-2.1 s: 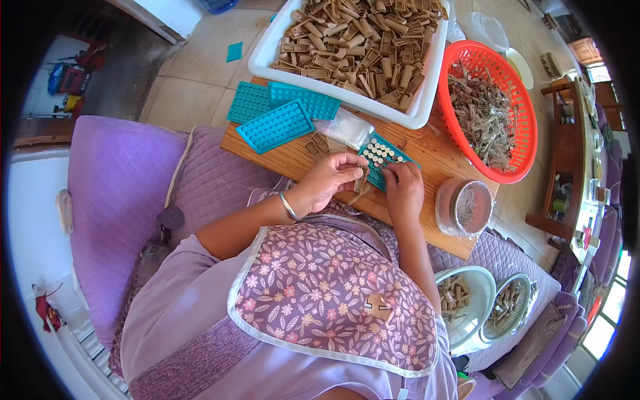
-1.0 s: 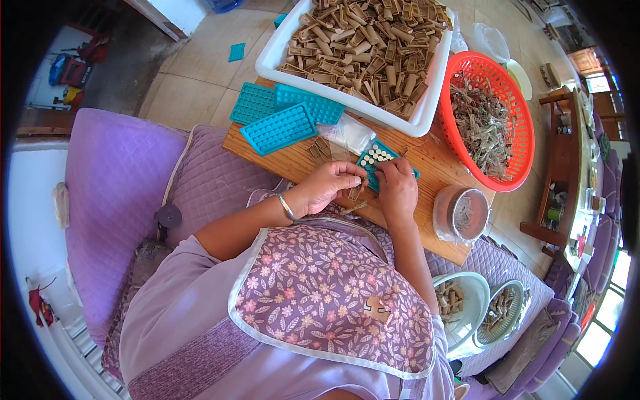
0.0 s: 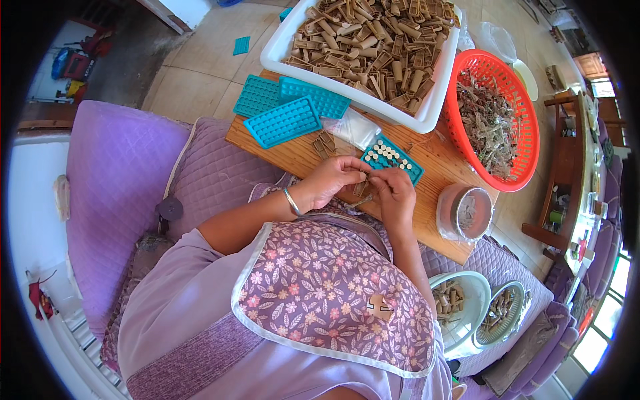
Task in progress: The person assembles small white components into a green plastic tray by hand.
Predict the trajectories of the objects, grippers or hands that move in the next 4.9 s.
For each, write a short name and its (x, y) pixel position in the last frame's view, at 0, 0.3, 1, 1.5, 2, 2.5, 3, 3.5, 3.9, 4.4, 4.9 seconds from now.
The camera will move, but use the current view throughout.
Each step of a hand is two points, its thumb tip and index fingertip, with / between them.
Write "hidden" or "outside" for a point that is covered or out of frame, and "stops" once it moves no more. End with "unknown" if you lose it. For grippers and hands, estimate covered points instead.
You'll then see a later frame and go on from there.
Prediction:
brown cork-shaped light casing with LED wire: (361, 188) (363, 189) (361, 191) (363, 192) (362, 192) (374, 186) (385, 182) (387, 186) (386, 181) (391, 182) (392, 177)
left hand: (365, 176)/(369, 170) (364, 178)/(368, 173) (364, 180)/(369, 176) (366, 181)/(371, 176) (366, 182)/(371, 177) (379, 174)/(385, 169) (390, 168)/(395, 165) (390, 171)/(393, 167) (387, 166)/(389, 161) (393, 170)/(394, 164) (394, 163)/(394, 156)
right hand: (375, 181)/(375, 175) (380, 176)/(380, 169) (376, 184)/(377, 178) (377, 184)/(380, 181) (375, 184)/(378, 180) (395, 169)/(398, 159) (403, 168)/(398, 160) (394, 177)/(400, 175) (407, 173)/(409, 165) (404, 172)/(408, 161) (404, 175)/(411, 166)

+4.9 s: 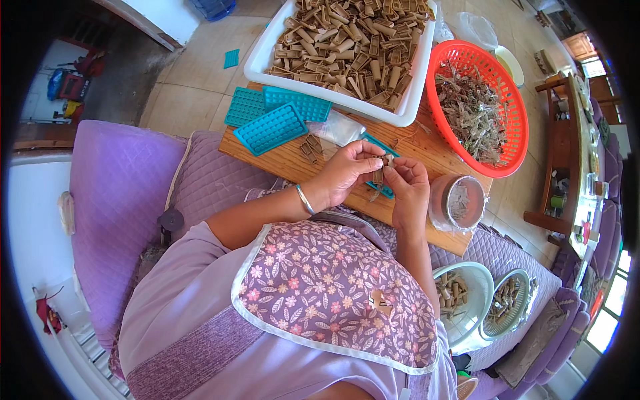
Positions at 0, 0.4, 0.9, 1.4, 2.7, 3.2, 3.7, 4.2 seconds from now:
brown cork-shaped light casing with LED wire: (379, 173) (379, 170) (382, 161) (379, 167) (379, 182) (380, 184) (375, 186) (373, 190)
left hand: (378, 159)/(379, 152) (377, 160)/(379, 152) (379, 160)/(381, 148) (376, 175)/(381, 155) (373, 165)/(389, 159) (377, 174)/(392, 166) (379, 182)/(393, 173) (373, 179)/(385, 176)
right hand: (390, 170)/(396, 160) (390, 171)/(394, 162) (385, 173)/(391, 164) (383, 182)/(388, 169) (424, 190)/(424, 187) (400, 181)/(401, 173) (400, 180)/(401, 176) (396, 183)/(395, 174)

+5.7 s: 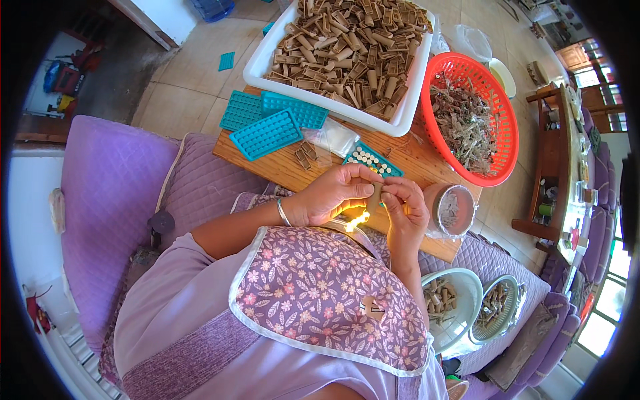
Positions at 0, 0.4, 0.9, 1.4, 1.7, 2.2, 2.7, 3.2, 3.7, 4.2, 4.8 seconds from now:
left hand: (371, 187)/(379, 181) (371, 187)/(378, 179) (370, 189)/(377, 180) (370, 191)/(377, 183) (372, 193)/(379, 185) (370, 196)/(379, 187) (394, 154)/(391, 149) (356, 66)/(355, 61) (324, 139)/(325, 116) (317, 218)/(331, 209) (321, 207)/(329, 197)
right hand: (385, 194)/(387, 189) (388, 194)/(390, 188) (390, 197)/(395, 192) (389, 198)/(392, 195) (388, 198)/(391, 195) (388, 199)/(390, 195) (419, 240)/(435, 218) (458, 284)/(470, 276) (337, 181)/(333, 173) (491, 133)/(491, 126) (490, 115)/(491, 113)

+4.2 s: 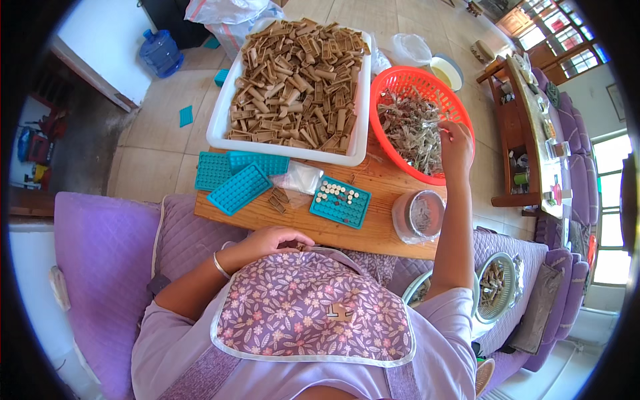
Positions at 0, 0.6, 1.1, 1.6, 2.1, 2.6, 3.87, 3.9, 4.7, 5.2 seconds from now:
brown plastic half-shell casing: (300, 246) (297, 239) (300, 234) (326, 231) (364, 227) (345, 233) (339, 216) (338, 216) (318, 211) (320, 226)
small coiled LED wire string: hidden hidden hidden (451, 121) (416, 168) (374, 219) (348, 224) (348, 224) (327, 232) (319, 244)
left hand: (301, 255)/(311, 243) (302, 244)/(307, 232) (303, 239)/(306, 228) (347, 226)/(355, 209) (369, 230)/(382, 216) (348, 232)/(361, 219) (340, 220)/(345, 207) (339, 220)/(344, 206) (319, 213)/(323, 204) (322, 217)/(326, 210)
right hand: (443, 132)/(441, 126) (439, 116)/(439, 113) (437, 118)/(435, 116) (448, 129)/(453, 126) (414, 182)/(422, 171) (379, 218)/(379, 215) (350, 229)/(349, 217) (350, 228)/(350, 217) (330, 245)/(327, 225) (352, 206)/(357, 202)

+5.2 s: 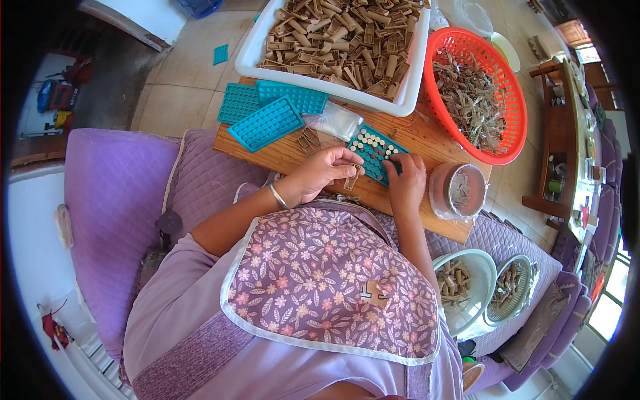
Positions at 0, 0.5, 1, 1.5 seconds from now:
right hand: (390, 163)/(396, 160) (386, 160)/(390, 158) (366, 172)/(370, 168) (382, 160)/(382, 155)

